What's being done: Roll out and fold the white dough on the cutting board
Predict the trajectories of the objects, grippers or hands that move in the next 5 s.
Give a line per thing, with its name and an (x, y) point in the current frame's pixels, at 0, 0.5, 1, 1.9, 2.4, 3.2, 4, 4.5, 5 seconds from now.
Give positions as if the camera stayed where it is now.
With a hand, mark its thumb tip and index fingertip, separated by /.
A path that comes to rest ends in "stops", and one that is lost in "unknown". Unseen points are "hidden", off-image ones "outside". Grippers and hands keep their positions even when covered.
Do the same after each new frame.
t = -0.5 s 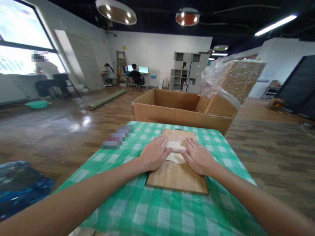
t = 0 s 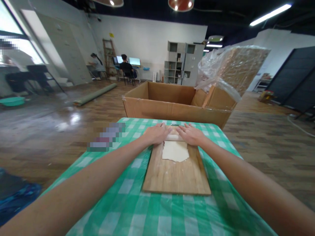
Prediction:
pale wooden rolling pin: (174, 138) (174, 141) (174, 144) (175, 143) (174, 142) (175, 142) (172, 138) (172, 140) (169, 144)
left hand: (171, 130)/(168, 128) (170, 133)/(168, 131) (170, 138)/(167, 134) (170, 134)/(165, 128) (170, 136)/(166, 131) (170, 137)/(164, 130) (166, 133)/(159, 131) (167, 134)/(162, 136) (166, 143)/(156, 134)
right hand: (179, 134)/(176, 131) (180, 137)/(179, 131) (180, 143)/(178, 137) (179, 139)/(178, 133) (181, 143)/(179, 137) (179, 138)/(179, 131) (174, 134)/(172, 132) (177, 137)/(176, 131) (176, 144)/(174, 135)

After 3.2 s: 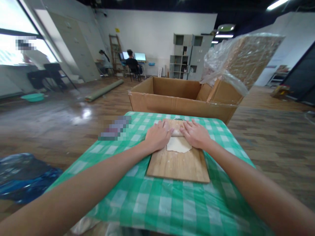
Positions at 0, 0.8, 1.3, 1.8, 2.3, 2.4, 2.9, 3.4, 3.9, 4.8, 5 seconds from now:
pale wooden rolling pin: (177, 133) (174, 131) (173, 131) (172, 134) (171, 130) (172, 130) (172, 138) (171, 130) (171, 134) (174, 128) (173, 131)
left hand: (173, 129)/(167, 123) (169, 125)/(163, 123) (169, 126)/(165, 128) (168, 135)/(159, 126) (168, 123)/(162, 123) (168, 124)/(163, 124) (170, 145)/(163, 131) (168, 123)/(162, 121) (167, 135)/(164, 128) (171, 120)/(167, 121) (170, 125)/(167, 124)
right hand: (181, 130)/(182, 125) (177, 126)/(175, 125) (179, 130)/(178, 124) (178, 136)/(177, 128) (175, 125)/(174, 126) (177, 126)/(175, 126) (177, 145)/(178, 131) (173, 125)/(172, 125) (175, 140)/(176, 128) (177, 125)/(177, 126) (178, 130)/(177, 128)

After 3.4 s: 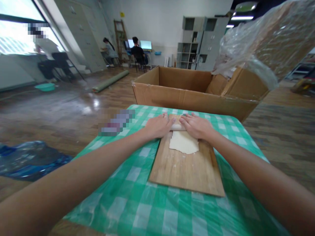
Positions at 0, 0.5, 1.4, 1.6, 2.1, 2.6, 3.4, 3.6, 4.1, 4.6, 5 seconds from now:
pale wooden rolling pin: (178, 127) (179, 133) (181, 125) (181, 128) (180, 135) (180, 125) (179, 138) (179, 133) (177, 125) (178, 127) (180, 134)
left hand: (175, 119)/(168, 116) (174, 133)/(170, 125) (179, 116)/(174, 116) (178, 121)/(173, 120) (177, 137)/(172, 125) (180, 118)/(175, 119) (176, 149)/(172, 131) (175, 133)/(172, 126) (176, 115)/(170, 117) (175, 123)/(172, 123) (175, 136)/(174, 129)
right hand: (181, 122)/(179, 122) (183, 140)/(185, 126) (186, 122)/(185, 122) (186, 129)/(185, 126) (184, 143)/(188, 126) (183, 119)/(184, 119) (186, 154)/(185, 132) (184, 136)/(183, 127) (181, 117)/(179, 117) (183, 125)/(183, 119) (181, 151)/(184, 133)

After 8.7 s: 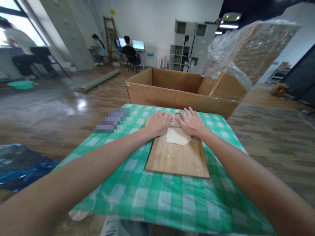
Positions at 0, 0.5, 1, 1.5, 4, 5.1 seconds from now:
pale wooden rolling pin: (174, 124) (174, 131) (173, 124) (174, 130) (175, 120) (175, 120)
white dough: (178, 135) (178, 135) (178, 135) (178, 135) (178, 135) (177, 128)
left hand: (172, 118)/(169, 114) (167, 130)/(166, 129) (171, 117)/(167, 112) (170, 134)/(168, 123) (171, 116)/(166, 112) (186, 145)/(183, 143)
right hand: (176, 119)/(181, 112) (176, 140)/(179, 125) (177, 122)/(175, 121) (176, 140)/(182, 125) unknown

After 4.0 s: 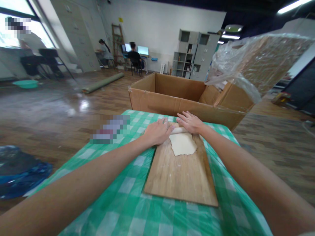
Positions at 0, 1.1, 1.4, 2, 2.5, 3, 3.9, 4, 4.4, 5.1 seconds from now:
pale wooden rolling pin: (177, 130) (178, 130) (192, 118) (186, 126) (181, 151) (181, 145) (180, 142) (178, 139) (175, 136) (182, 146)
white dough: (183, 144) (181, 141) (181, 142) (183, 156) stops
left hand: (174, 127)/(169, 120) (190, 161)/(187, 157) (180, 154)/(179, 154) (174, 168)/(171, 170) (175, 140)/(175, 132) (178, 141)/(173, 131) (177, 140)/(174, 134) (173, 135)/(171, 133) (167, 127)/(164, 126) (177, 135)/(175, 136)

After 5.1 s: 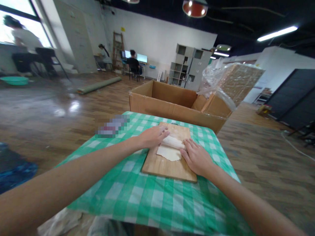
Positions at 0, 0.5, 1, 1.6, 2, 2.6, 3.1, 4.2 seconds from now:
pale wooden rolling pin: (173, 142) (176, 138) (175, 138) (175, 136) (175, 137) (178, 141) (182, 138) (172, 137)
left hand: (170, 132)/(168, 134) (175, 131)/(174, 129) (173, 133)/(173, 131) (175, 129)/(174, 129) (173, 132)/(171, 133) (178, 136)/(177, 131) (181, 131)/(180, 130) (170, 139)/(165, 131)
right hand: (182, 151)/(183, 142) (183, 140)/(181, 137) (180, 141)/(181, 135) (182, 135)/(179, 133) (182, 137)/(181, 134) (181, 145)/(184, 138) (189, 139)/(186, 136) (183, 133)/(184, 135)

